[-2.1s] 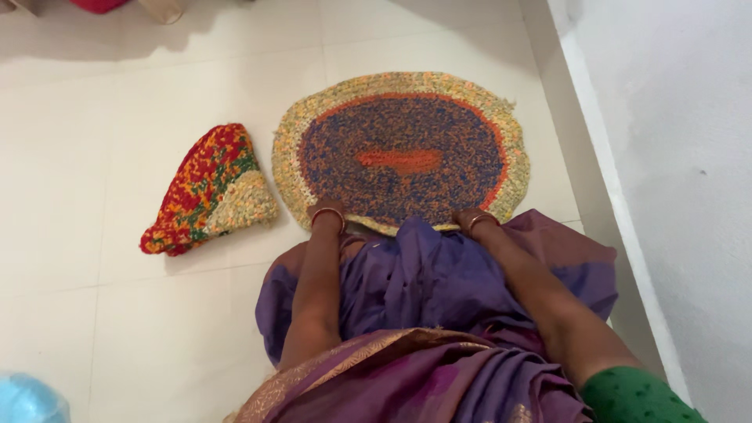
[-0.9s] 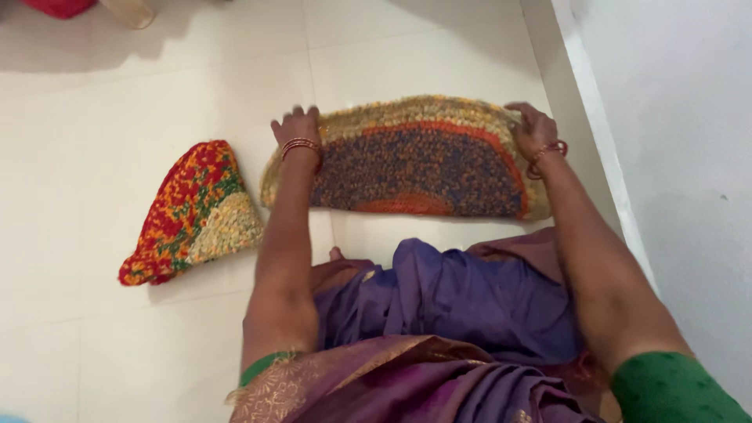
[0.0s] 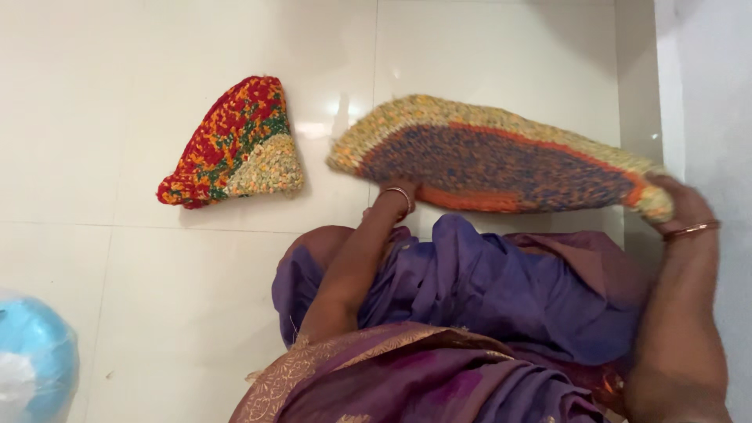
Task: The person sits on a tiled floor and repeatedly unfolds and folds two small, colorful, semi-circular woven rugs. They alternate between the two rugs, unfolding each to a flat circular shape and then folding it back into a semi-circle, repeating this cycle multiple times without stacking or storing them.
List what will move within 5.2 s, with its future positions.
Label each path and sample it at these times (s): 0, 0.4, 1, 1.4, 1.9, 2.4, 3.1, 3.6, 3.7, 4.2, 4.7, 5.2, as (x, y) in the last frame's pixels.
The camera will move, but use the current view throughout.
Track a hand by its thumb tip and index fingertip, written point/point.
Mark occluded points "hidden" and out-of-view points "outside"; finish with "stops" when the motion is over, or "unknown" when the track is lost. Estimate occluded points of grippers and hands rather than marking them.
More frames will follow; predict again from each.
blue and beige oval woven rug: (493, 161) (464, 155) (440, 161) (442, 168) (299, 190) (228, 147) stops
red round woven rug: (239, 147) (239, 147) (229, 148) (233, 146) (178, 115) (382, 60) (475, 109) (439, 103) (441, 99) (439, 112) (433, 124) (430, 126)
left hand: (408, 201)/(417, 184) (381, 149)/(393, 163) (258, 164)/(252, 202) (240, 171)/(250, 171) (239, 140)/(224, 125) (423, 124)/(393, 87) (407, 115)/(387, 104) (395, 121)/(366, 109) (390, 115)/(362, 102) (366, 88)/(341, 77) (358, 81)/(336, 70) (356, 80)/(336, 70)
right hand: (655, 171)/(642, 166) (479, 122)/(498, 93) (476, 196)/(506, 165) (487, 201)/(508, 158) (359, 175)/(355, 142) (385, 90)/(413, 32) (574, 81)/(579, 64) (532, 134)/(543, 120) (495, 110)/(506, 93) (459, 96)/(473, 63) (473, 93)/(480, 77) (473, 100)/(487, 80)

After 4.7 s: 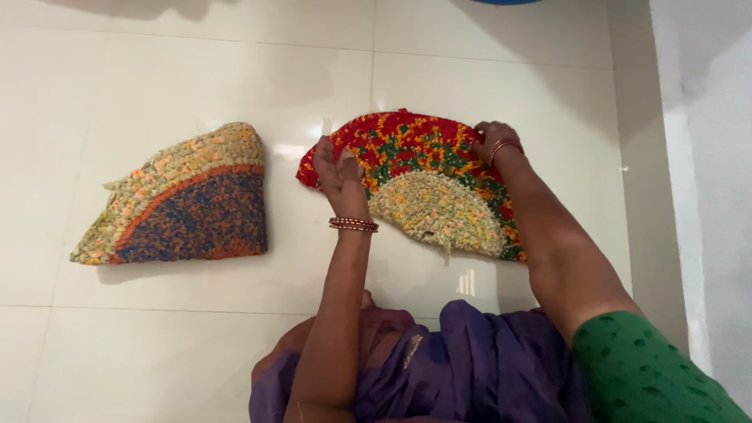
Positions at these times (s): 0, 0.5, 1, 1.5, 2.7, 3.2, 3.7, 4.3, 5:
red round woven rug: (425, 179) (422, 180) (422, 180) (421, 182) (429, 174) (429, 174) (429, 174) (443, 176) (467, 219)
left hand: (349, 154)/(324, 135) (347, 153)/(323, 136) (350, 152)/(328, 132) (349, 146)/(334, 132) (338, 149)/(328, 131) (340, 147)/(332, 131) (349, 174)/(343, 164) (392, 294)/(388, 253) (374, 203)/(363, 183)
right hand: (469, 149)/(478, 130) (469, 156)/(485, 136) (469, 159)/(482, 146) (470, 156)/(481, 140) (434, 161)/(433, 127) (416, 210)/(432, 178) (433, 299)/(430, 251) (475, 284)/(460, 263) (575, 202)/(592, 169)

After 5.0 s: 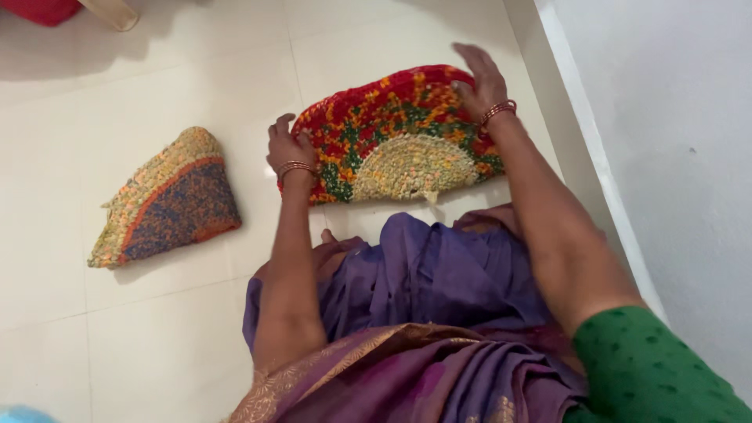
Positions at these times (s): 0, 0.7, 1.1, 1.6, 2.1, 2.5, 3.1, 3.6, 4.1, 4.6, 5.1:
blue and beige oval woven rug: (170, 203) (170, 203) (170, 203) (168, 186) (159, 196) (58, 216) (294, 139) (366, 163) (350, 110) (344, 107) (344, 119)
red round woven rug: (397, 139) (386, 137) (339, 150) (343, 148) (334, 153) (220, 183) (126, 192) stops
left hand: (305, 133)/(293, 121) (385, 208)/(385, 181) (394, 218)/(388, 196) (213, 188)/(199, 192) (150, 213)/(153, 208) (64, 234)/(50, 222) (339, 166)/(326, 149) (371, 166)/(349, 151) (295, 153)/(277, 159) (290, 139)/(274, 137) (284, 133)/(270, 130)
right hand: (459, 86)/(457, 53) (435, 104)/(452, 88) (344, 175)/(338, 158) (378, 177)/(389, 144) (377, 183)/(386, 140) (265, 202)/(256, 167) (299, 159)/(303, 106) (383, 128)/(386, 121) (448, 139)/(458, 131) (362, 98)/(359, 77) (350, 78)/(346, 65)

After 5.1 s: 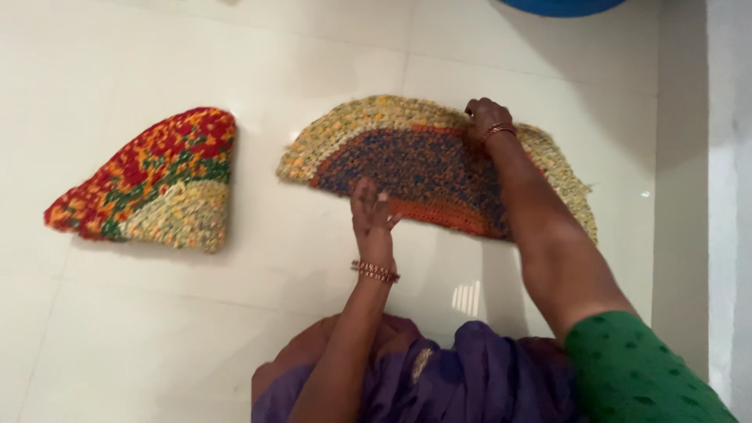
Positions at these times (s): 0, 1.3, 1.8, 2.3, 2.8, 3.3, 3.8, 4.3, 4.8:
blue and beige oval woven rug: (437, 170) (448, 241) (461, 248) (447, 231) (460, 247) (486, 274) (460, 261) (392, 236) (385, 235)
left hand: (382, 199)/(363, 181) (344, 228)/(322, 222) (418, 293)/(411, 269) (373, 270)/(371, 256) (313, 281)/(316, 258) (348, 203)/(352, 189) (357, 218)/(355, 210) (286, 216)/(317, 227) (202, 246)/(214, 267)
right hand: (466, 128)/(467, 110) (488, 332)/(483, 314) (540, 312)/(525, 296) (512, 327)/(506, 315) (563, 334)/(560, 318) (614, 252)/(621, 229) (577, 311)/(591, 311) (441, 226)/(438, 201) (425, 293)/(447, 251)

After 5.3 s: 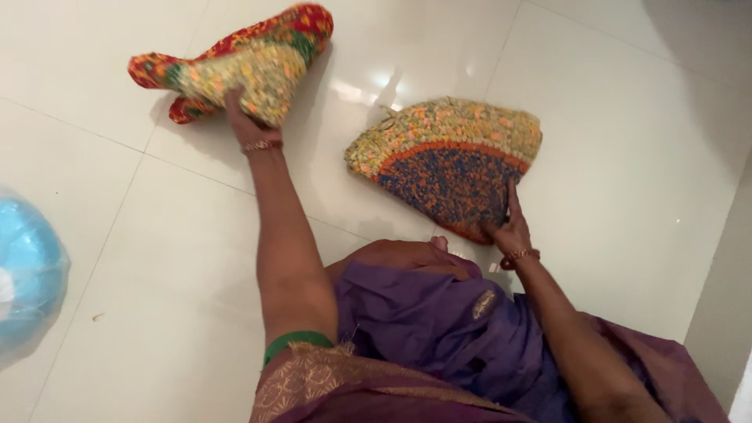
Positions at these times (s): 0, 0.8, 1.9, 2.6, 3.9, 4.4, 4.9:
red round woven rug: (241, 73) (280, 126) stops
left hand: (239, 88)/(244, 76) (346, 221)/(302, 204) (356, 235)/(317, 208) (354, 231)/(317, 205) (334, 216)/(310, 194) (331, 213)/(310, 190) (341, 221)/(306, 193)
right hand: (483, 224)/(512, 176) (493, 204)/(489, 199) (482, 196)/(496, 167) (481, 196)/(496, 168) (496, 219)/(508, 198) (499, 222)/(507, 205) (500, 224)/(507, 212)

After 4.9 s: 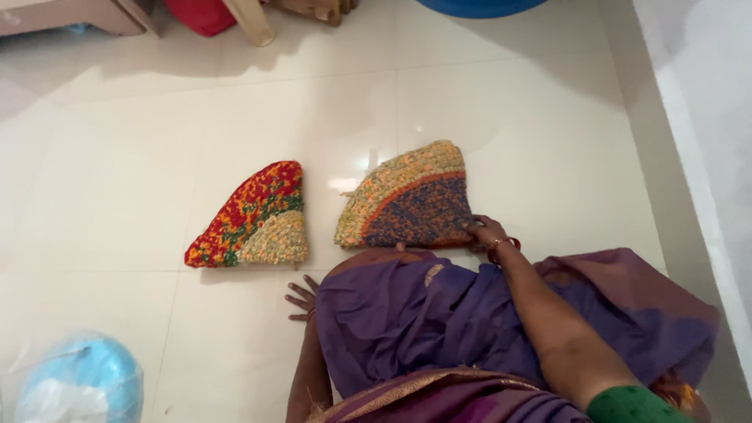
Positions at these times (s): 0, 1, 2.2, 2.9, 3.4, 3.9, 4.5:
blue and beige oval woven rug: (414, 202) (407, 208) (382, 162) (238, 208) stops
red round woven rug: (259, 220) (264, 230) (291, 311) (291, 315) (359, 129) (458, 187) (460, 187)
left hand: (337, 281)/(300, 268) (292, 247)/(295, 252) (314, 356)/(322, 352) (292, 341)/(276, 352) (380, 205)/(377, 168) (407, 218)/(397, 218) (381, 198)/(352, 187)
right hand: (464, 227)/(469, 217) (451, 226)/(448, 228) (380, 142)/(383, 128) (331, 184)/(330, 176) (384, 146)/(388, 131) (544, 206)/(569, 206) (519, 218)/(543, 192)

